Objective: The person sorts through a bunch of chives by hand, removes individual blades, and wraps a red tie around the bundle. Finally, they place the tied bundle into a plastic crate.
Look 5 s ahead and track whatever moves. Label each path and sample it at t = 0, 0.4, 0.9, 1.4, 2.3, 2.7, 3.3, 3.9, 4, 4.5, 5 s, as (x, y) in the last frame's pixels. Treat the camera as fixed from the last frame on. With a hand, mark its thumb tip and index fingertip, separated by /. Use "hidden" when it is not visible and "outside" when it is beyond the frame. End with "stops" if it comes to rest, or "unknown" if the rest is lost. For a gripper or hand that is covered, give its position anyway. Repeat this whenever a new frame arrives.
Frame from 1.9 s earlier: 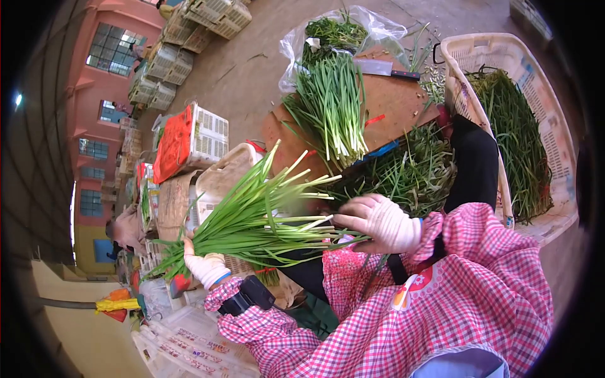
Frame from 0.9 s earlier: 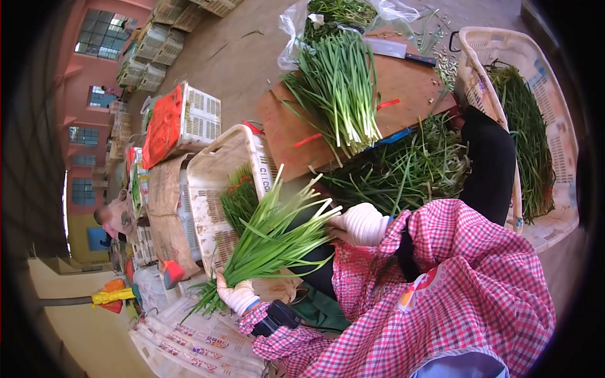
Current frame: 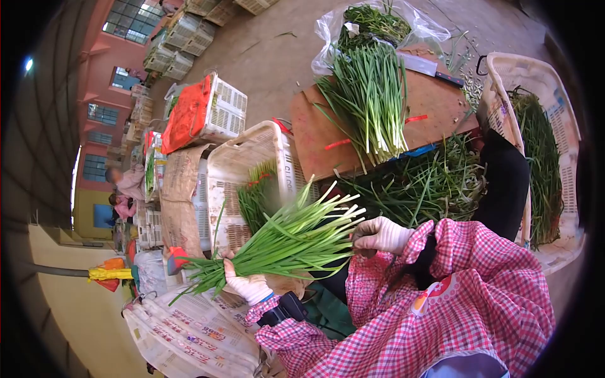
left hand: (225, 260)/(226, 255) (223, 260)/(229, 259) (219, 263)/(219, 256) (218, 266)/(221, 258) (218, 263)/(229, 255) (221, 260)/(222, 249) (215, 260)/(214, 250) (209, 259)/(207, 242) (210, 259)/(207, 241) (211, 260)/(210, 247) (209, 259)/(217, 261)
right hand: (358, 246)/(354, 246) (440, 231)/(439, 224) (336, 254)/(335, 242) (329, 255)/(328, 247) (335, 257)/(335, 245) (331, 262)/(332, 263) (430, 226)/(428, 218) (367, 208)/(362, 189) (357, 203)/(352, 187) (387, 196)/(381, 199) (425, 224)/(419, 212)

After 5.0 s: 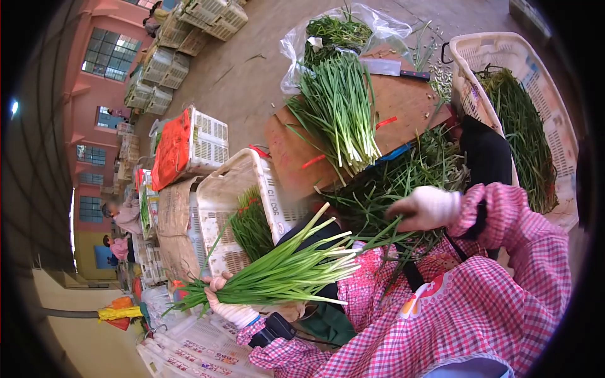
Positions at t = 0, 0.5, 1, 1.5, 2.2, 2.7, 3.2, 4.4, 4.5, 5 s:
bunch of green chives: (265, 277) (269, 279) (281, 273) (272, 278) (258, 280) (258, 263) (309, 236) (275, 232) (260, 232) (239, 246)
left hand: (205, 288)/(212, 289) (204, 285)/(212, 282) (215, 275)/(217, 265) (212, 281)/(212, 271) (210, 282)/(209, 269) (231, 255)/(229, 232) (294, 219)/(294, 203) (245, 209)/(252, 203) (211, 217)/(221, 218) (167, 254)/(169, 236)
right hand: (403, 227)/(396, 216) (325, 236)/(322, 238) (395, 255)/(390, 252) (396, 220)/(386, 212) (371, 215)/(368, 218) (302, 232)/(288, 221) (241, 220)/(237, 205) unknown

